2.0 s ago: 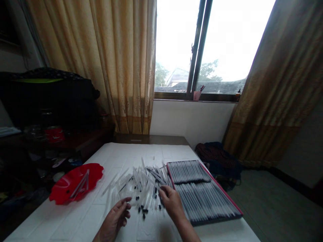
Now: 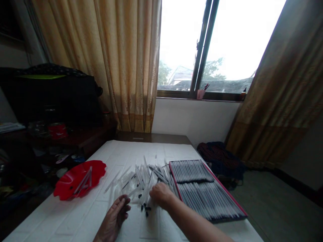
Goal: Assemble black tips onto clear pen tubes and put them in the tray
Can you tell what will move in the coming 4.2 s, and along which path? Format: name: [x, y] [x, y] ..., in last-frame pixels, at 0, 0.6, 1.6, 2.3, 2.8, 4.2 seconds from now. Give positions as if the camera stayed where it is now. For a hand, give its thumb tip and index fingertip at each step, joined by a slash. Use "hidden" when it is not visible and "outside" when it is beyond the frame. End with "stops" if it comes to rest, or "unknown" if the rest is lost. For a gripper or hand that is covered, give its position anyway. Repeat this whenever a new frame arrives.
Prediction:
clear pen tube: [131, 194] [131, 194] [135, 195] [137, 194] [140, 195] [146, 200]
left hand: [127, 200]/[126, 196] [128, 200]/[126, 196] [128, 201]/[128, 198] [128, 201]/[128, 199] [136, 205]/[137, 201] [140, 210]/[141, 205]
right hand: [155, 197]/[155, 199] [158, 198]/[157, 199] [163, 178]/[162, 179] [161, 176]/[161, 177] [153, 195]/[148, 184] [156, 190]/[156, 188]

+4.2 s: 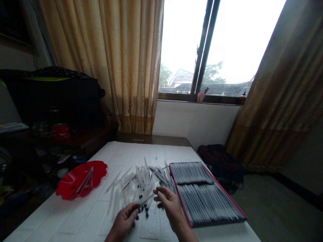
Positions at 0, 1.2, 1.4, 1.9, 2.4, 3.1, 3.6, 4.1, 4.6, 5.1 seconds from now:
clear pen tube: [146, 200] [147, 205] [148, 206] [148, 205] [149, 206] [149, 206] [149, 205] [148, 207] [158, 195] [151, 200]
left hand: [141, 211]/[141, 206] [142, 212]/[143, 207] [142, 213]/[144, 208] [142, 213]/[143, 208] [142, 214]/[144, 209] [142, 213]/[144, 209] [142, 213]/[143, 208] [136, 200]/[138, 198] [134, 194]/[136, 194] [137, 197]/[140, 193]
right hand: [156, 191]/[156, 189] [157, 199]/[155, 205] [155, 196]/[158, 211] [158, 200]/[156, 202] [157, 195]/[155, 204] [158, 194]/[159, 208] [159, 198]/[157, 204] [157, 208]/[155, 209] [164, 201]/[161, 203] [162, 206]/[158, 203]

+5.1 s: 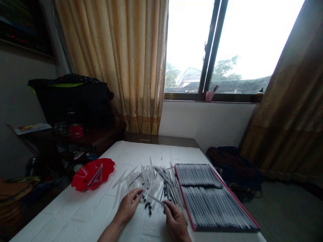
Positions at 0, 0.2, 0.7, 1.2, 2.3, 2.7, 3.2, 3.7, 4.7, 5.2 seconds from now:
clear pen tube: [155, 198] [155, 199] [154, 200] [152, 202] [154, 215] [152, 217] [151, 214] [217, 196] [207, 197] hidden
left hand: [141, 195]/[144, 191] [141, 195]/[144, 192] [141, 191]/[140, 191] [142, 190]/[141, 190] [149, 211]/[147, 214] [148, 215]/[146, 220] [148, 209]/[145, 214] [140, 198]/[142, 199] [136, 197]/[139, 197] [131, 197]/[136, 195]
right hand: [165, 205]/[162, 202] [164, 206]/[161, 203] [164, 208]/[161, 204] [162, 208]/[159, 206] [165, 218]/[160, 216] [163, 220]/[160, 223] [162, 217]/[158, 217] [222, 201]/[219, 203] [210, 198]/[209, 197] [180, 198]/[179, 200]

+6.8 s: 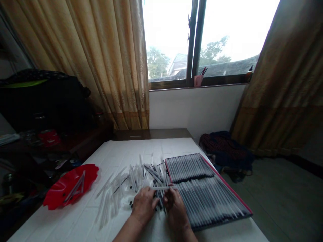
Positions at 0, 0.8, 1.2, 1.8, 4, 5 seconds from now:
clear pen tube: hidden [162, 187] [161, 188] [159, 189] [151, 193] [150, 195]
thin black ink refill: hidden hidden [143, 183] [143, 192] hidden hidden
left hand: [157, 199]/[156, 194] [146, 192]/[149, 191] [138, 186]/[141, 186] [135, 194]/[139, 194] [138, 192]/[139, 190] [137, 196]/[138, 192]

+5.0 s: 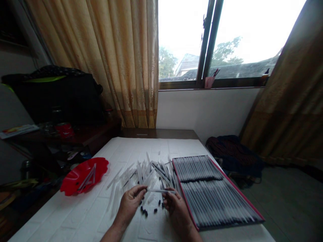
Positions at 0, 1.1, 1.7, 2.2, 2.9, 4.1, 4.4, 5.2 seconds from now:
clear pen tube: [159, 191] [153, 194] [152, 194] [153, 193] [155, 193] [159, 194] [164, 194] [152, 201]
left hand: [147, 190]/[148, 187] [138, 193]/[138, 192] [138, 194]/[138, 192] [138, 195]/[139, 193] [141, 194]/[142, 193] [147, 195]/[147, 201] [152, 204]/[151, 199] [146, 195]/[146, 191]
right hand: [167, 191]/[167, 189] [163, 195]/[163, 190] [164, 194]/[161, 197] [163, 194]/[162, 195] [166, 192]/[164, 193] [168, 190]/[167, 191] [169, 190]/[166, 190] [153, 204]/[149, 200]

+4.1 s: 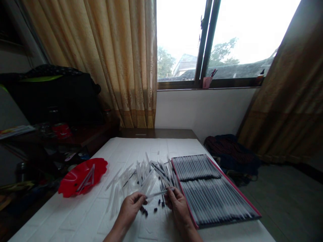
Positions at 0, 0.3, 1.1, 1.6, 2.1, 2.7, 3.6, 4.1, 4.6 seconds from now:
clear pen tube: [158, 194] [164, 193] [151, 200] [151, 201] [150, 203] [160, 190] [170, 186] [156, 198] [158, 195]
left hand: [147, 195]/[146, 201] [151, 204]/[151, 198] [146, 195]/[146, 191] [144, 197]/[144, 193] [142, 201]/[145, 198] [135, 202]/[139, 197] [150, 199]/[152, 197] [147, 184]/[147, 183] [148, 193]/[148, 187]
right hand: [168, 189]/[166, 190] [169, 189]/[166, 189] [153, 203]/[149, 200] [152, 205]/[148, 203] [152, 206]/[149, 207] [161, 194]/[159, 193] [170, 189]/[167, 191] [158, 201]/[155, 200] [161, 199]/[156, 194]

